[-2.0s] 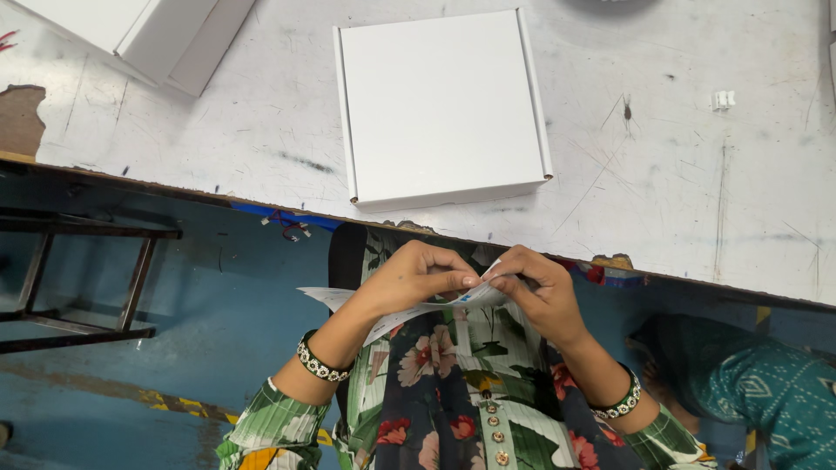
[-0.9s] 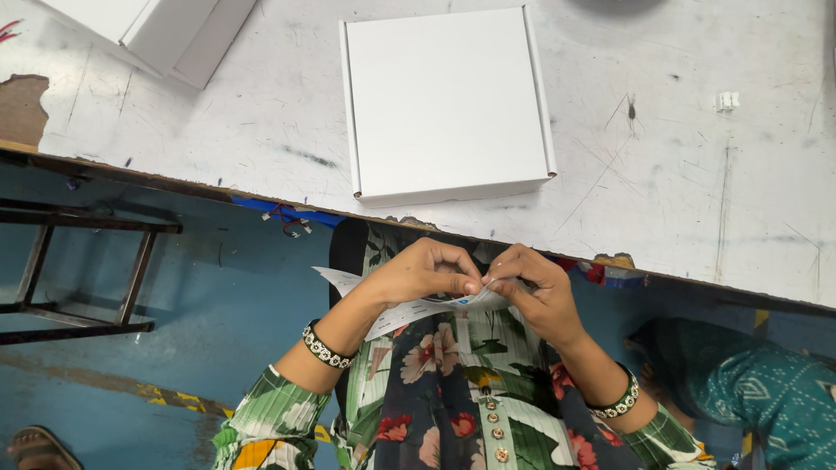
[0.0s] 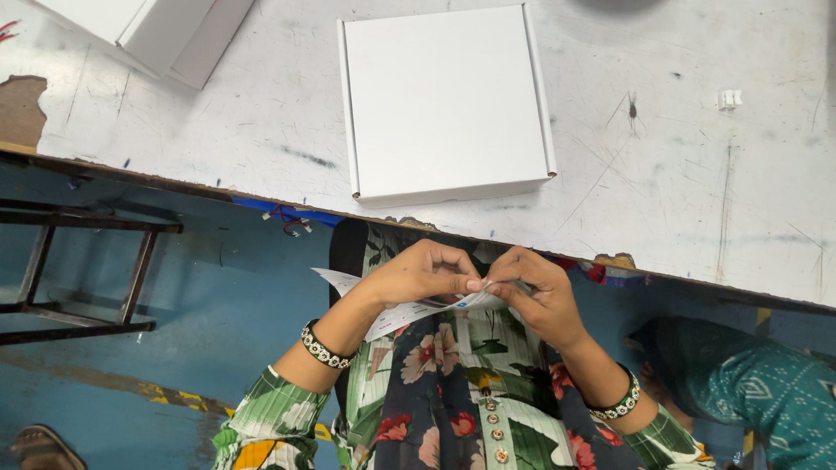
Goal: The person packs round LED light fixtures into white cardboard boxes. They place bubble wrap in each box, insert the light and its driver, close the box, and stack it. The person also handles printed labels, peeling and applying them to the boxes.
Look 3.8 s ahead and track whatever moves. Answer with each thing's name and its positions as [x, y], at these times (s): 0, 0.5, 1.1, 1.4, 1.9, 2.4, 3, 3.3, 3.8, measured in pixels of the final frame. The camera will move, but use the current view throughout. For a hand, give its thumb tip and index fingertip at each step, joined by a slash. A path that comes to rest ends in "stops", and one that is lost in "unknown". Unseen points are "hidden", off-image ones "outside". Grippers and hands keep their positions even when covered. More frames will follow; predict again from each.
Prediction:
white label sheets with glossy backing: [405, 312] [405, 311] [445, 298] [434, 298] [455, 282] [463, 312] [468, 320] [462, 337] [443, 365]
printed UNISER sticker label: hidden hidden [493, 301] [476, 291] [495, 279] [531, 292] [530, 270] [531, 263] [482, 276]
left hand: [476, 285]/[475, 290] [473, 283]/[474, 291] [463, 268]/[465, 257] [463, 250]/[465, 240] [394, 259]/[383, 225] [371, 296]/[371, 227] [444, 285]/[446, 275] [462, 297]/[456, 282] [450, 327]/[439, 320]
right hand: [490, 290]/[488, 285] [489, 290]/[488, 287] [483, 273]/[484, 257] [486, 289]/[484, 252] [526, 275]/[513, 260] [564, 271]/[550, 253] [562, 246]/[571, 212] [488, 305]/[498, 282] [461, 324]/[464, 306]

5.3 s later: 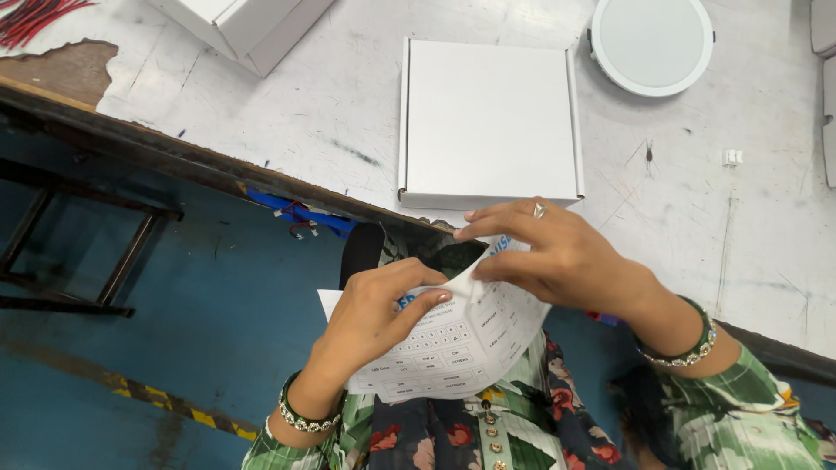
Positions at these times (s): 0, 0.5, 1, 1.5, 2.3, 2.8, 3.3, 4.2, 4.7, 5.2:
white label sheets with glossy backing: [444, 346] [443, 324] [412, 293] [418, 306] [423, 301] stops
printed UNISER sticker label: [507, 307] [597, 314] outside [545, 137] [493, 109] [490, 111] [491, 114] [493, 116] [493, 115] [478, 117]
left hand: [447, 293]/[444, 284] [423, 274]/[423, 272] [374, 260]/[371, 255] [390, 268]/[387, 267] [395, 268]/[392, 270] stops
right hand: [482, 282]/[483, 276] [670, 306]/[676, 304] [798, 168]/[821, 162] [515, 52]/[516, 48] [454, 32]/[453, 27] [452, 44]/[451, 40] [454, 49]/[454, 45] [455, 56]/[454, 53] [455, 56]/[456, 50] [467, 39]/[461, 36]

